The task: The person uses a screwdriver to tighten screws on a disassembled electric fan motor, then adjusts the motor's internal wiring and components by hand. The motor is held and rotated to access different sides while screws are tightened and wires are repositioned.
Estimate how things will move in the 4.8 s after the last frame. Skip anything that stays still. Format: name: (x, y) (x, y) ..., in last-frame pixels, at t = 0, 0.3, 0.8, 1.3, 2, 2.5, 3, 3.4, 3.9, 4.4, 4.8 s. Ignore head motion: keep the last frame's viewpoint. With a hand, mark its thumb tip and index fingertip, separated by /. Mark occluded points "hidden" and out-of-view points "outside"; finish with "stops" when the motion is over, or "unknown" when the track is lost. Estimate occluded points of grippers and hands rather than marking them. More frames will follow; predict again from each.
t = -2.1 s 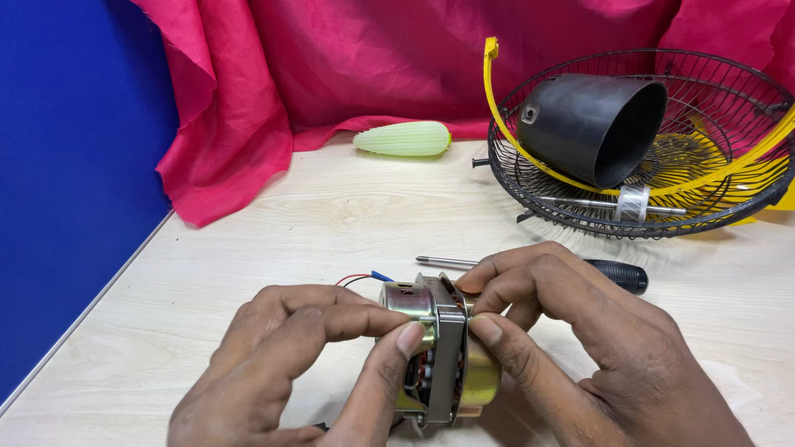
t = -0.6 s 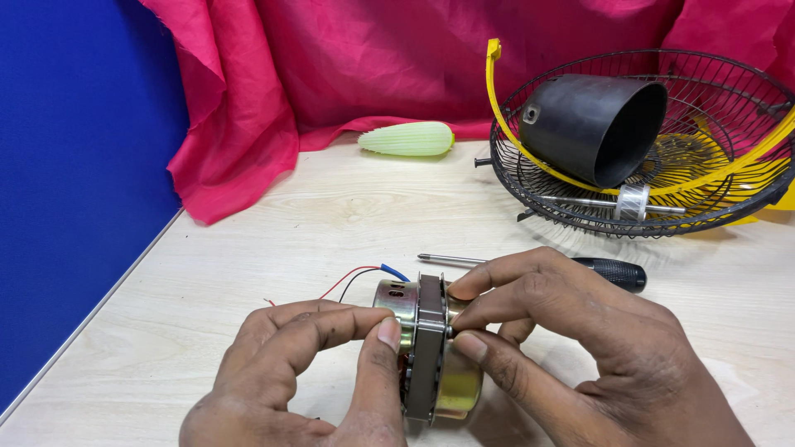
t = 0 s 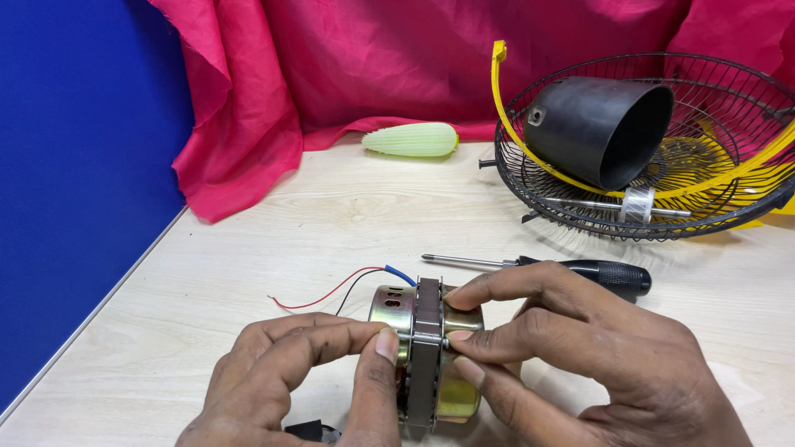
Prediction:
metal fan motor with wires: (426, 351) (424, 347) (414, 340) (424, 338) (426, 341) (423, 336) stops
long silver screw: (427, 340) (422, 341) (408, 367) (422, 362) (430, 364) (424, 359) stops
small metal nut: hidden hidden (382, 351) (397, 354) (401, 359) (393, 352) (392, 349) (390, 354) (388, 349) (390, 351) (385, 357)
left hand: (380, 335)/(360, 334) (374, 340)/(362, 341) (370, 370)/(358, 362) (393, 379)/(387, 366) (395, 386)/(391, 363) (389, 378)/(378, 359) (387, 371)/(378, 357) (392, 385)/(380, 370) (386, 372)/(374, 360) (391, 374)/(377, 365) (378, 387)/(364, 356)
right hand: (480, 375)/(472, 355) (472, 379)/(460, 359) (453, 421)/(432, 398) (471, 421)/(456, 402) (493, 427)/(461, 398) (485, 424)/(451, 366) (483, 428)/(451, 372) (480, 429)/(451, 369) (478, 430)/(448, 373) stops

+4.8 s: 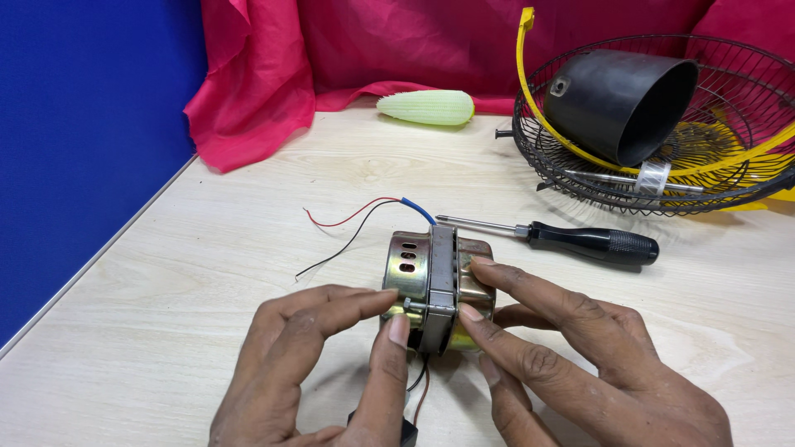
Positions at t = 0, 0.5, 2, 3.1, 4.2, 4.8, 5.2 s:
metal fan motor with wires: (440, 288) (440, 287) (430, 282) (423, 288) (431, 289) stops
black-handled screwdriver: (553, 237) (553, 237) (553, 237) (627, 292) (623, 294) (611, 300) (609, 294)
left hand: (398, 333)/(387, 301) (406, 327)/(402, 292) (396, 327)/(381, 287) (399, 336)/(396, 310) (402, 332)/(400, 310) (398, 341)/(390, 310) (395, 323)/(390, 304)
right hand: (494, 377)/(468, 326) (492, 379)/(466, 329) (553, 308)/(539, 268) (671, 322)/(639, 275) (679, 288)/(669, 249) (678, 261)/(657, 278) (682, 278)/(655, 260)

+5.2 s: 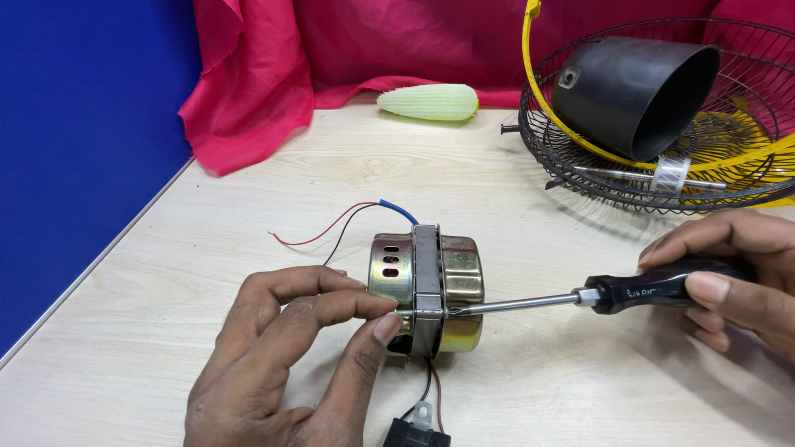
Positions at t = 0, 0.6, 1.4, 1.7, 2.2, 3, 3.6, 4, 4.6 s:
metal fan motor with wires: (426, 291) (425, 289) (428, 287) (424, 287) (428, 286) (433, 288) (441, 288) (445, 297) (438, 300)
black-handled screwdriver: (616, 292) (626, 296) (630, 306) (638, 301) (648, 326) (668, 325) (679, 322) (675, 312) (671, 292)
long silver screw: (426, 313) (426, 311) (428, 311) (426, 312) (429, 312) (445, 316) (462, 317) (473, 324) (465, 322)
small metal nut: (399, 312) (398, 309) (401, 308) (399, 309) (401, 309) (407, 310) (417, 311) (427, 321) (419, 321)
left hand: (388, 330)/(383, 310) (385, 315)/(378, 300) (384, 312)/(383, 300) (388, 315)/(383, 301) (390, 316)/(384, 303) (397, 327)/(391, 305) (408, 330)/(399, 308) (416, 340)/(406, 316) (411, 342)/(398, 316)
right hand: (695, 273)/(667, 255) (671, 314)/(691, 252) (682, 335)/(681, 288) (682, 332)/(683, 294) (732, 278)/(692, 306) (704, 320)/(714, 291) (722, 326)/(726, 284) (724, 311)/(712, 278) (733, 297)/(733, 266)

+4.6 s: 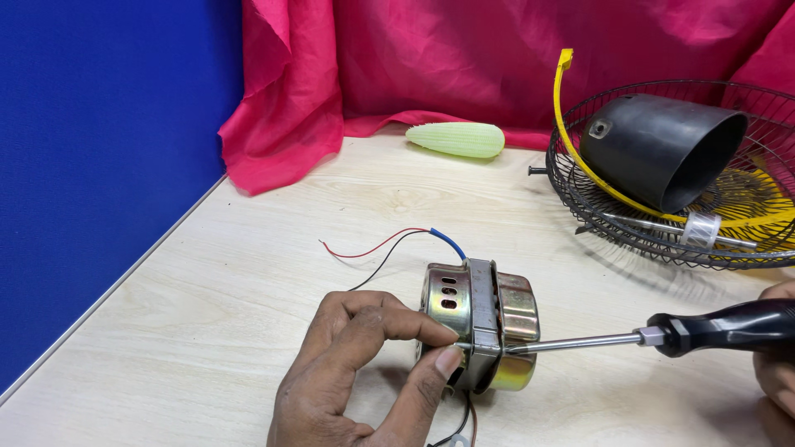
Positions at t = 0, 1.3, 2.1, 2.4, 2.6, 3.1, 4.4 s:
black-handled screwdriver: (679, 334) (681, 344) (678, 366) (674, 371) (670, 373) (673, 375) (664, 392)
long silver screw: (484, 349) (478, 344) (470, 344) (465, 341) stops
left hand: (451, 364)/(439, 337) (441, 361)/(437, 335) (441, 360)/(436, 337) (436, 356)/(426, 331) (439, 358)/(428, 332) (436, 355)/(426, 328) (443, 342)/(408, 288)
right hand: (741, 344)/(741, 313) (732, 358)/(730, 315) (740, 389)/(746, 350) (747, 399)/(744, 362) (736, 392)/(729, 359) (755, 399)/(739, 377) (761, 396)/(728, 402)

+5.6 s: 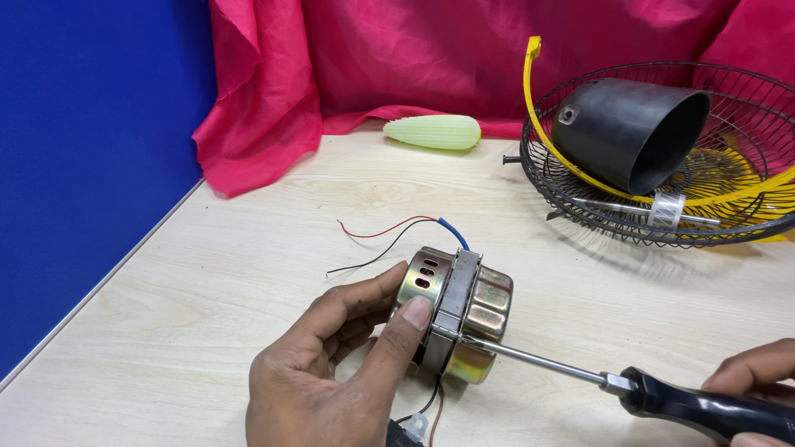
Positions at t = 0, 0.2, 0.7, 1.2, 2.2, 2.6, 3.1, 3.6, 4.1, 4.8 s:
left hand: (415, 312)/(402, 278) (410, 339)/(405, 269) (402, 310)/(399, 282) (406, 334)/(402, 275) (410, 321)/(405, 271) (407, 317)/(396, 286) (407, 316)/(395, 287) (409, 311)/(403, 284) (416, 324)/(401, 286) (410, 325)/(397, 289)
right hand: (747, 393)/(719, 387) (739, 408)/(733, 393) (763, 385)/(733, 389) (749, 389)/(735, 396) (753, 392)/(732, 403) (761, 381)/(728, 403) (774, 369)/(735, 393) (765, 388)/(742, 387) (768, 380)/(726, 390) (778, 390)/(746, 397)

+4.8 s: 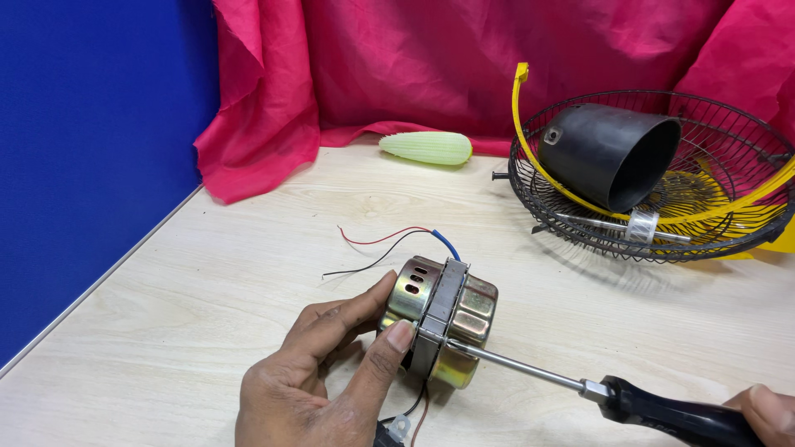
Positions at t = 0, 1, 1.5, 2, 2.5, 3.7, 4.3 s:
black-handled screwdriver: (627, 401) (642, 389) (633, 353) (626, 352) (631, 354) (642, 351) (643, 336)
long silver screw: (430, 335) (439, 330) (446, 321) (439, 326) (446, 324) stops
right hand: (747, 401)/(719, 408) (745, 383)/(723, 369) (755, 352)/(700, 341) (744, 356)/(712, 355) (755, 362)/(718, 358) (785, 333)/(720, 323) (759, 344)/(720, 323)

